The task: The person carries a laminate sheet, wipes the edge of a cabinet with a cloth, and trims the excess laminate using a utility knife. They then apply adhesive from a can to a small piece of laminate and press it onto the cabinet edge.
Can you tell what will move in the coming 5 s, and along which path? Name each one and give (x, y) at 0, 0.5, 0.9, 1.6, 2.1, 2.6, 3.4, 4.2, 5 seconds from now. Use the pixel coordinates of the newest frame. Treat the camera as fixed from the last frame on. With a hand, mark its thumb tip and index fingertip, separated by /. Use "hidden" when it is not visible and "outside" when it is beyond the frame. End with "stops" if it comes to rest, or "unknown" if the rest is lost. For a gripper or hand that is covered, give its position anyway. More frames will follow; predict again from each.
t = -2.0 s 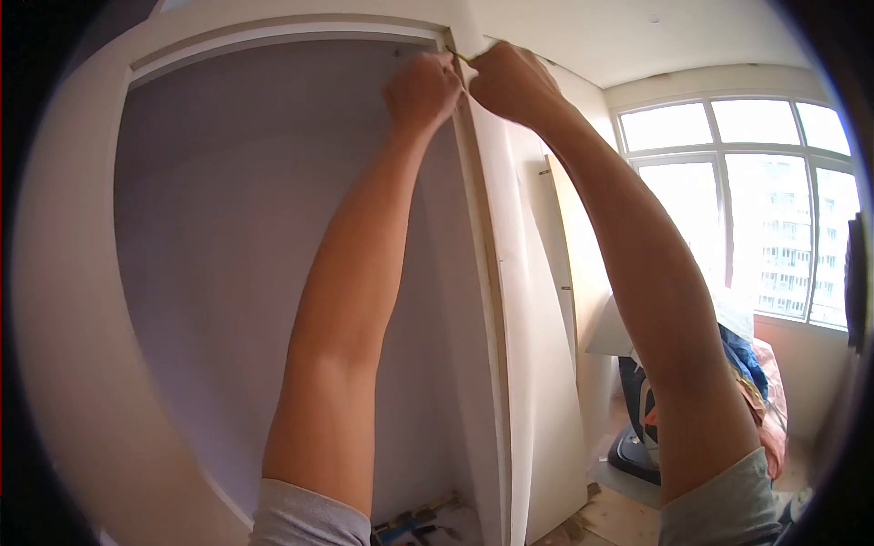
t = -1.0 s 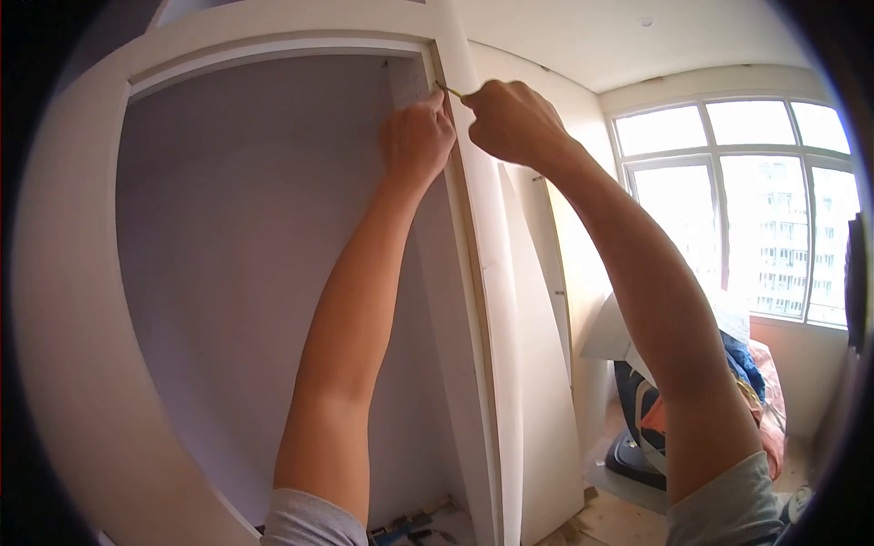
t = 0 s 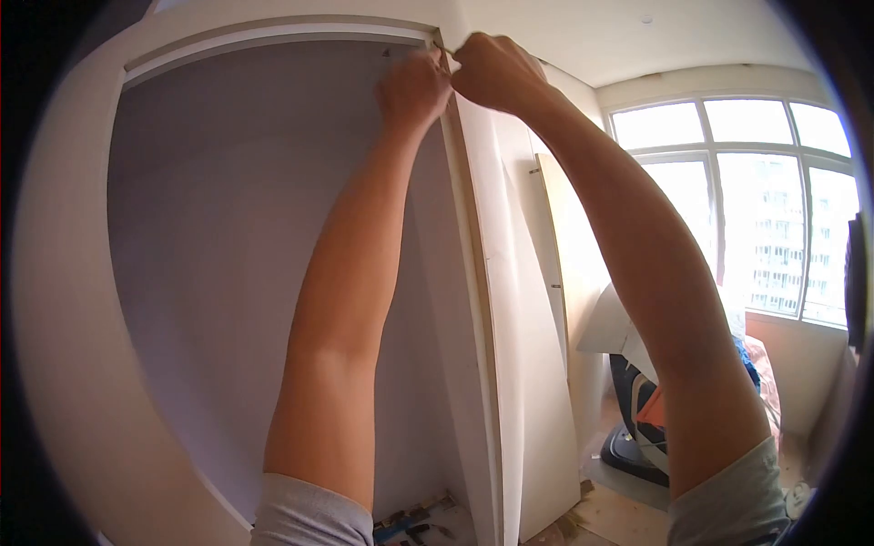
thin yellow screwdriver: (451, 55) (447, 48) (449, 44) (452, 47) (455, 55) (452, 58) (455, 64) (500, 367) (495, 338)
left hand: (438, 67)/(441, 69) (438, 59)/(437, 63) (437, 57)/(438, 57) (435, 61)/(437, 64) (436, 64)/(437, 60) (442, 70)/(439, 71) (442, 76)/(443, 68) (482, 370)/(484, 343) (479, 346)/(479, 312)
right hand: (459, 75)/(470, 72) (444, 64)/(467, 66) (466, 63)/(470, 62) (472, 71)/(476, 70) (489, 75)/(467, 57) (472, 74)/(468, 70) (469, 82)/(471, 91) (515, 413)/(508, 374) (511, 380)/(502, 341)

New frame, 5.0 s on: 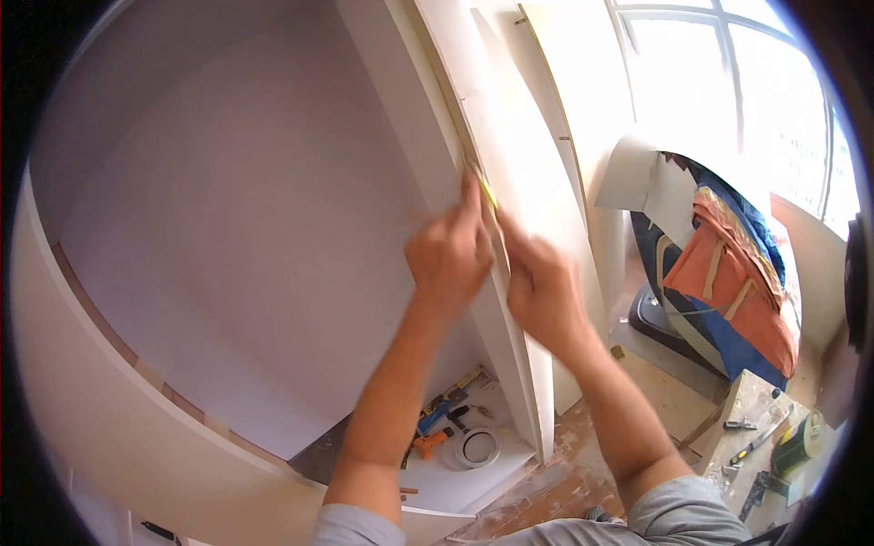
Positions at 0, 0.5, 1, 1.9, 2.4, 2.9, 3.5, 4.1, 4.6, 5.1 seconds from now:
thin yellow screwdriver: (490, 198) (456, 93) (449, 70) (438, 40) (433, 25) (511, 238) (503, 219) (489, 200) (487, 193) (492, 201)
small white cloth: hidden (461, 153) (454, 129) (439, 84) (468, 174) (489, 253) (472, 518) outside outside hidden
left hand: (474, 210)/(466, 169) (443, 128)/(438, 84) (434, 93)/(430, 56) (443, 68)/(437, 44) (430, 52)/(422, 37) (472, 245)/(468, 204) (465, 509)/(465, 510) (452, 544)/(447, 541) outside outside
right hand: (519, 251)/(499, 201) (492, 167)/(471, 127) (472, 136)/(459, 118) (470, 120)/(457, 93) (461, 95)/(433, 62) (537, 287)/(527, 243) (524, 266)/(516, 231) (508, 252)/(500, 214) stops

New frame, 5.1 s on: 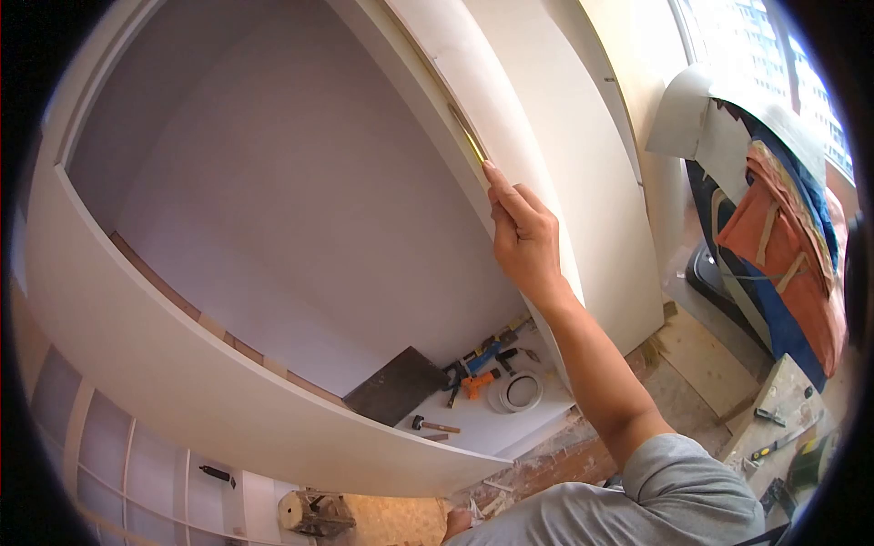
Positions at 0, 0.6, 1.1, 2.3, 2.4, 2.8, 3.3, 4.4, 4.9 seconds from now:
thin yellow screwdriver: (478, 149) (459, 113) (472, 130) (463, 118) (456, 103) (464, 118) (469, 127) (429, 76) (407, 42)
left hand: (473, 507)/(471, 508) (469, 513)/(467, 515) (470, 513)/(470, 513) (474, 511)/(472, 513) (474, 512)/(472, 513) (474, 512)/(472, 513) (476, 511)/(474, 512) (475, 506)/(473, 507) (483, 490)/(481, 490)
right hand: (496, 192)/(485, 159) (486, 165)/(470, 129) (498, 176)/(478, 139) (490, 160)/(472, 126) (485, 148)/(466, 113) (490, 167)/(475, 131) (498, 175)/(478, 137) (455, 126)/(440, 91) (455, 84)/(430, 55)

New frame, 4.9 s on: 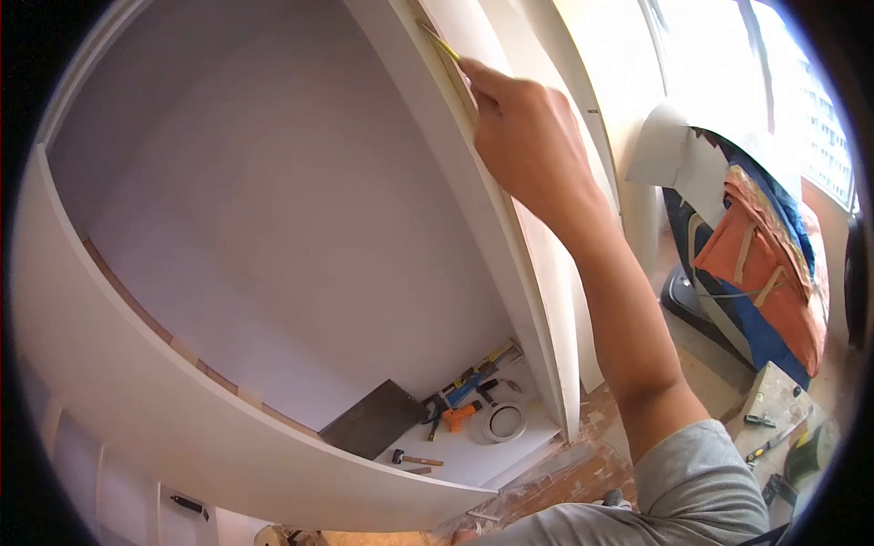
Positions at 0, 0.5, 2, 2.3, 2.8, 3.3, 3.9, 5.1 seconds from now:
thin yellow screwdriver: (451, 52) (491, 109) (504, 108) (496, 89) (527, 154) (489, 80) (497, 98) (591, 312)
small white cloth: hidden (473, 508) (479, 500) (486, 505) (482, 502) (487, 510) (503, 504) (438, 279)
left hand: (477, 522)/(474, 522) (473, 501)/(474, 502) (476, 494)/(477, 494) (483, 499)/(485, 499) (480, 494)/(480, 489) (483, 501)/(486, 497) (501, 496)/(502, 487) (433, 258)/(438, 259)
right hand: (498, 103)/(470, 70) (540, 148)/(512, 116) (550, 123)/(517, 105) (524, 96)/(504, 78) (563, 163)/(538, 149) (538, 93)/(511, 81) (566, 133)/(521, 103) (618, 333)/(604, 310)

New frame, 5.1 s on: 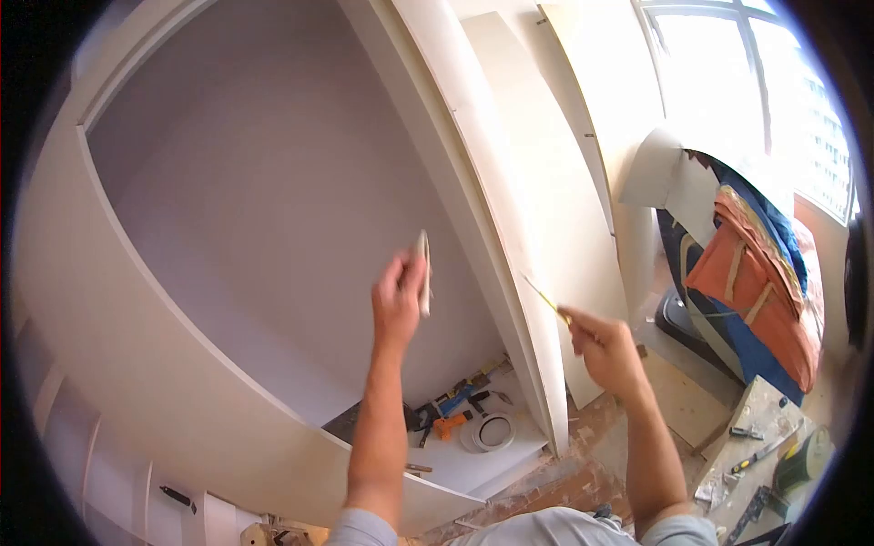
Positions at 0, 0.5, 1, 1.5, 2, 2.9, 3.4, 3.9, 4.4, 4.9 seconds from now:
thin yellow screwdriver: (554, 308) (596, 324) (588, 320) (589, 311) (575, 324) (492, 203) (483, 202) (483, 200) (481, 196) (479, 214)
small white cloth: (425, 276) (376, 47) hidden hidden hidden (477, 269) (459, 219) (463, 210) (464, 211) (454, 233)
left hand: (421, 257)/(426, 260) (397, 33)/(383, 38) (418, 69)/(413, 68) (439, 126)/(439, 127) (429, 99)/(425, 99) (478, 236)/(466, 217) (453, 189)/(449, 150) (453, 183)/(457, 154) (451, 181)/(456, 152) (439, 205)/(450, 173)
right hand: (579, 328)/(566, 307) (614, 344)/(602, 326) (600, 327)/(590, 316) (600, 318)/(589, 308) (590, 333)/(581, 324) (509, 233)/(501, 207) (498, 237)/(491, 210) (497, 239)/(489, 208) (497, 230)/(489, 203) (498, 249)/(491, 223)

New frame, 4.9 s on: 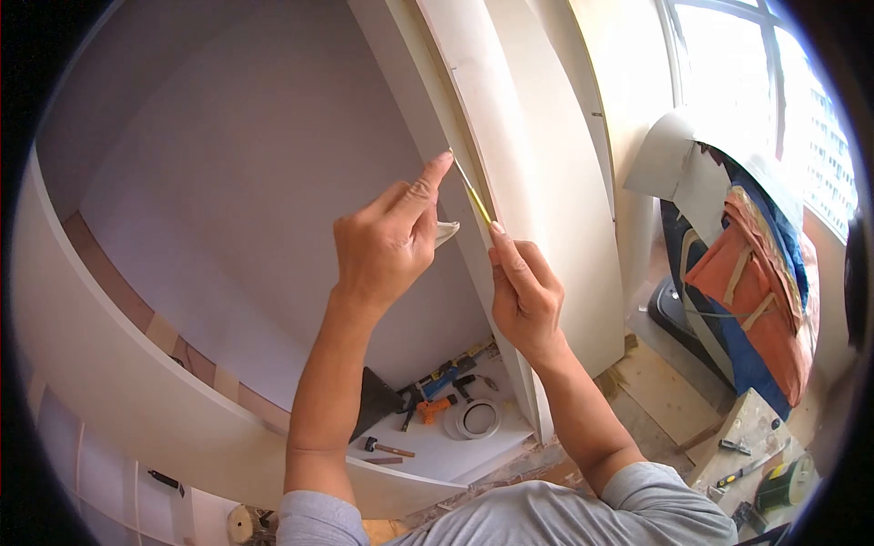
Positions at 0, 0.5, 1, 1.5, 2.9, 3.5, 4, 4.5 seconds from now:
thin yellow screwdriver: (479, 207) (484, 236) (540, 330) (614, 401) (651, 422) (674, 448) (690, 453) (705, 459)
small white cloth: (445, 232) (432, 260) (500, 337) (525, 400) (585, 438) (649, 449) (668, 454) (686, 462)
left hand: (427, 193)/(443, 152) (438, 206)/(434, 193) (507, 292)/(506, 291) (523, 363)/(531, 368) (597, 411)/(602, 409) (663, 427)/(662, 430) (681, 435)/(681, 433) (698, 443)/(684, 461)
right hand: (501, 252)/(496, 222) (507, 272)/(500, 247) (564, 354)/(561, 332) (622, 424)/(624, 405) (632, 430)/(629, 427) (657, 453)/(655, 449) (676, 460)/(673, 456) (695, 468)/(690, 467)

